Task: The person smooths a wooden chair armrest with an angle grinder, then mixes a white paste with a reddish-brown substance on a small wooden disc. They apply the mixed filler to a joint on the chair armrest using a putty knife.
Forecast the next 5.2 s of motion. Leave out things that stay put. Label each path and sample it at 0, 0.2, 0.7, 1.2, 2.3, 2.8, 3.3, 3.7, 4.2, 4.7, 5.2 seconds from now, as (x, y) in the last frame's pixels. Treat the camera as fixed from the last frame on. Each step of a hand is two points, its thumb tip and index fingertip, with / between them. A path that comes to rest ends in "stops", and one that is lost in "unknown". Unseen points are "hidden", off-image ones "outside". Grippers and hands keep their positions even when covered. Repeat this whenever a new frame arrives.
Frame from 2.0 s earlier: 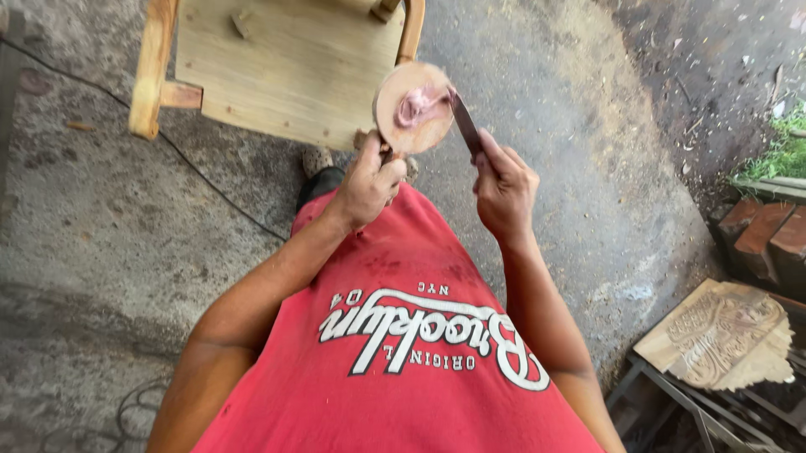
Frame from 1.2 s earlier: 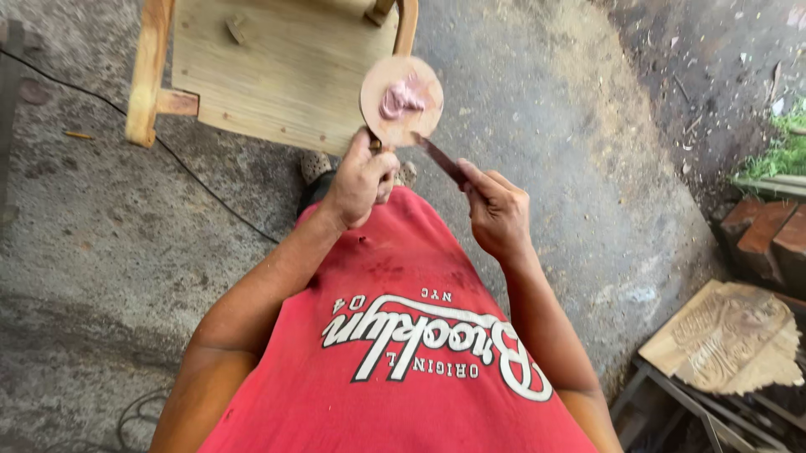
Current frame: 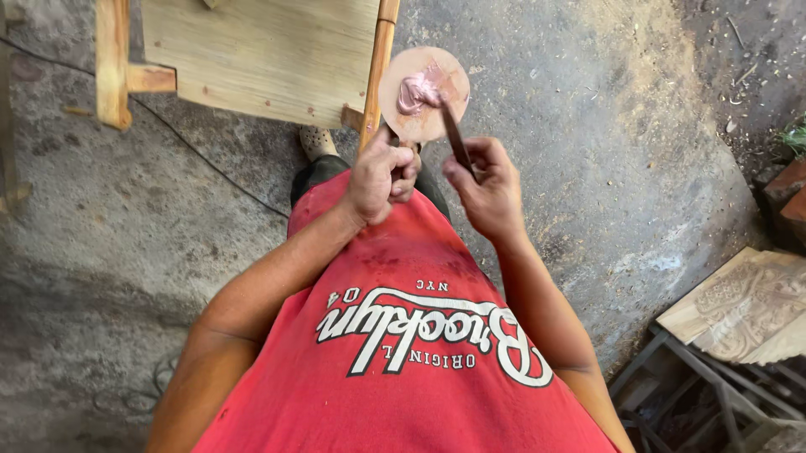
round wooden mixing paddle with pink filler: (423, 94) (428, 83) (425, 61) (394, 49) (364, 65) (359, 59) (385, 71) (387, 81) (368, 75) (369, 62) (376, 53)
metal knife with dark handle: (455, 137) (479, 110) (474, 75) (457, 54) (445, 81) (433, 66) (465, 82) (473, 86) (461, 79) (444, 96) (424, 76)
left hand: (407, 155)/(415, 125) (422, 142)/(423, 116) (439, 115)/(432, 99) (404, 106)/(399, 92) (354, 124)/(352, 123) (345, 121)/(351, 108) (361, 130)/(363, 123) (357, 135)/(360, 128) (341, 135)/(358, 117) (349, 131)/(359, 91) (366, 121)/(368, 98)
right hand: (452, 162)/(459, 150) (506, 137)/(498, 123) (504, 98)/(493, 73) (490, 77)/(478, 50) (475, 97)/(465, 80) (469, 98)/(451, 67) (499, 103)/(481, 66) (498, 112)/(483, 69) (507, 93)/(483, 73) (491, 105)/(469, 83) (468, 97)/(451, 68)

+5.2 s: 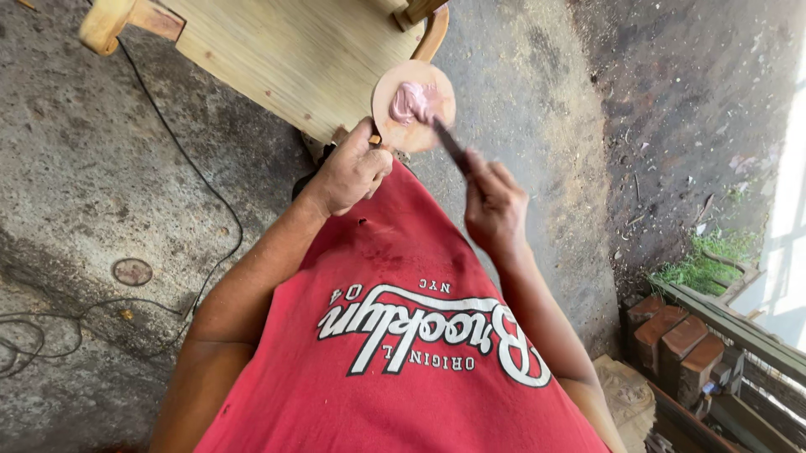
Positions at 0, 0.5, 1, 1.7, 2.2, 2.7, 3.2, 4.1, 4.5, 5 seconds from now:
round wooden mixing paddle with pink filler: (413, 106) (388, 111) (337, 74) (354, 60) (354, 60) (354, 60) (357, 59) stops
metal knife with dark handle: (450, 142) (423, 139) (447, 119) (460, 138) (469, 134) (461, 120) (383, 71) (380, 77) (384, 81) (458, 113)
small angled wooden block: hidden hidden hidden hidden hidden hidden (305, 54) (305, 54) (305, 54) (335, 44)
left hand: (386, 157)/(394, 139) (373, 159)/(376, 135) (347, 82)/(341, 79) (402, 1)/outside (401, 4)/outside unknown
right hand: (478, 172)/(475, 146) (455, 184)/(435, 151) (461, 142)/(455, 127) (471, 152)/(466, 143) (481, 148)/(475, 138) (467, 135)/(462, 128) (394, 79)/(384, 65) (392, 78)/(377, 66) (392, 76)/(382, 67) (464, 116)/(456, 111)

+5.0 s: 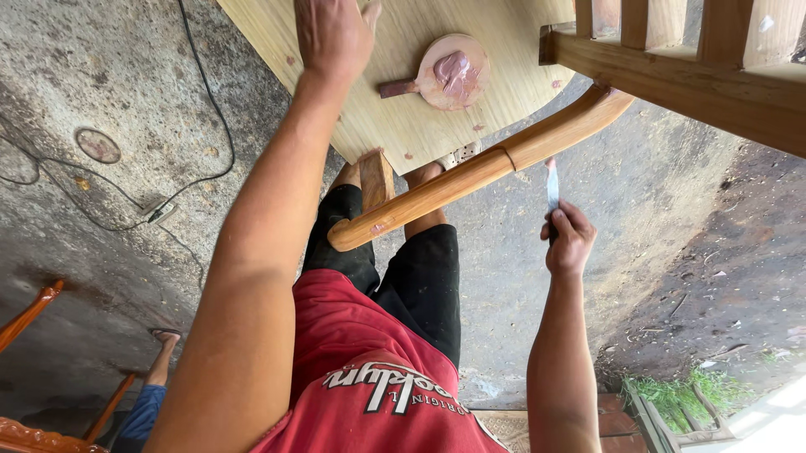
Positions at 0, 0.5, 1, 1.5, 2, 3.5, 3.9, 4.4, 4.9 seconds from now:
metal knife with dark handle: (553, 193) (584, 232) (483, 282) (462, 426) outside outside outside outside outside
small angled wooden block: (426, 42) (489, 62) (425, 252) (344, 395) outside outside outside outside outside
right hand: (557, 201)/(552, 188) (578, 249)/(579, 235) (515, 337)/(522, 321) outside outside outside outside outside outside

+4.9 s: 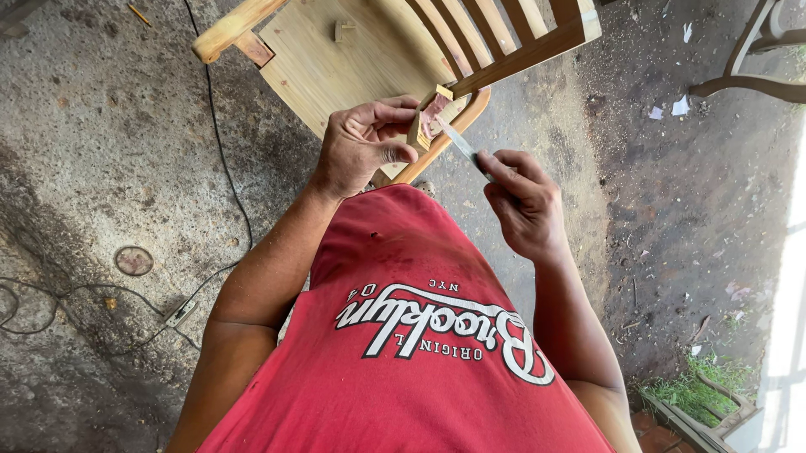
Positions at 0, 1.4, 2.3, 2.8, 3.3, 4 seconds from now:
metal knife with dark handle: (461, 143) (509, 123) (500, 108) (448, 132) (456, 125) (426, 140)
small angled wooden block: (428, 118) (419, 130) (434, 132) (413, 114) (417, 111) (407, 111)
left hand: (415, 153)/(417, 111) (433, 155)/(412, 121) (428, 146)/(420, 123) (413, 132)/(400, 108) (415, 131)/(401, 106) (407, 133)/(394, 106)
right hand: (489, 185)/(478, 155) (493, 165)/(500, 138) (508, 144)/(506, 125) (472, 168)/(471, 138) (484, 169)/(478, 139) (462, 181)/(449, 155)

